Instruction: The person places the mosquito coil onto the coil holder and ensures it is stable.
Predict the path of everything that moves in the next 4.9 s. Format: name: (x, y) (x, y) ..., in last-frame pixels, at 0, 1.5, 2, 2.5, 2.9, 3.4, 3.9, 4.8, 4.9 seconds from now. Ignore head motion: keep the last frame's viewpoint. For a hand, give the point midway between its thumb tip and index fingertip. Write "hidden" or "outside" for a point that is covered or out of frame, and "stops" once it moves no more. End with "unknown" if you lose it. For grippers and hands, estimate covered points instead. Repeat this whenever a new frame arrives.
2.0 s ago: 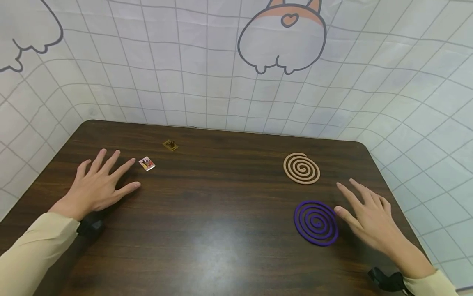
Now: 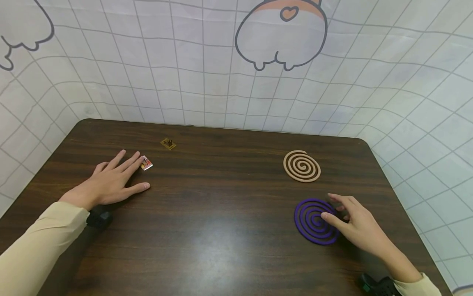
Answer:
purple spiral mosquito coil: (317, 221) (318, 224) (317, 224) (315, 224) (313, 226) (312, 227) (311, 226) (305, 216) (304, 215)
small shiny silver coil holder: (146, 163) (144, 167) (145, 170) (147, 172) (150, 174) hidden hidden (162, 181) (164, 182)
left hand: (150, 169) (151, 172) (153, 175) (156, 178) (158, 180) unknown
right hand: (321, 202) (315, 212) (316, 211) (314, 210) (312, 211) (312, 213) (310, 217) (303, 209) (302, 208)

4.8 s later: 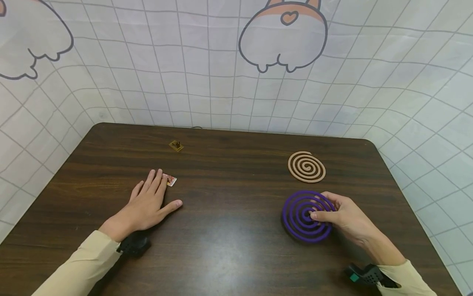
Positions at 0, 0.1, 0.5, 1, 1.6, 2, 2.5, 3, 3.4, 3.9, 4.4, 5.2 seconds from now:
purple spiral mosquito coil: (308, 215) (307, 215) (302, 212) (294, 207) (288, 199) (284, 195) (278, 191) (272, 189) (268, 188) (261, 185) (255, 182) (239, 176)
small shiny silver coil holder: (170, 180) (171, 181) (175, 183) hidden hidden hidden (189, 185) (191, 185) (191, 185) (191, 185) (191, 185) hidden
right hand: (306, 208) (305, 207) (300, 203) (292, 197) (286, 189) (283, 186) (278, 183) (273, 181) (268, 179) (263, 178) (256, 174) (242, 169)

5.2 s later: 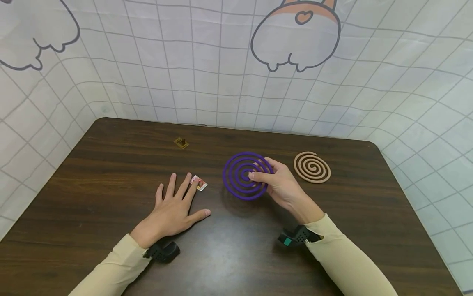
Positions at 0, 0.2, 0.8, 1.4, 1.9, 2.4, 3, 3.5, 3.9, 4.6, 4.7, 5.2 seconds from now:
purple spiral mosquito coil: (248, 175) (246, 175) (239, 176) (228, 177) (225, 176) (223, 175) (218, 173) (212, 172) (206, 173) (201, 176) stops
right hand: (250, 168) (249, 168) (242, 168) (230, 170) (226, 171) (224, 170) (220, 166) (214, 165) (210, 168) (207, 170) stops

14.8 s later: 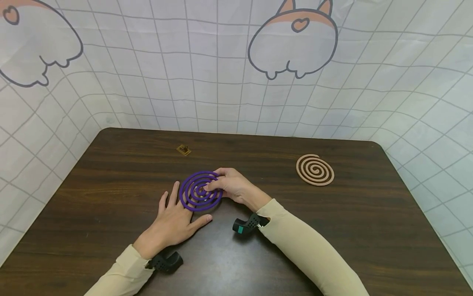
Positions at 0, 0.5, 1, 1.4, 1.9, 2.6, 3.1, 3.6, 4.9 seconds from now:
right hand: (207, 183) (208, 183) (210, 183) (211, 183) (224, 179) (247, 175) (261, 173) (278, 170) (310, 159)

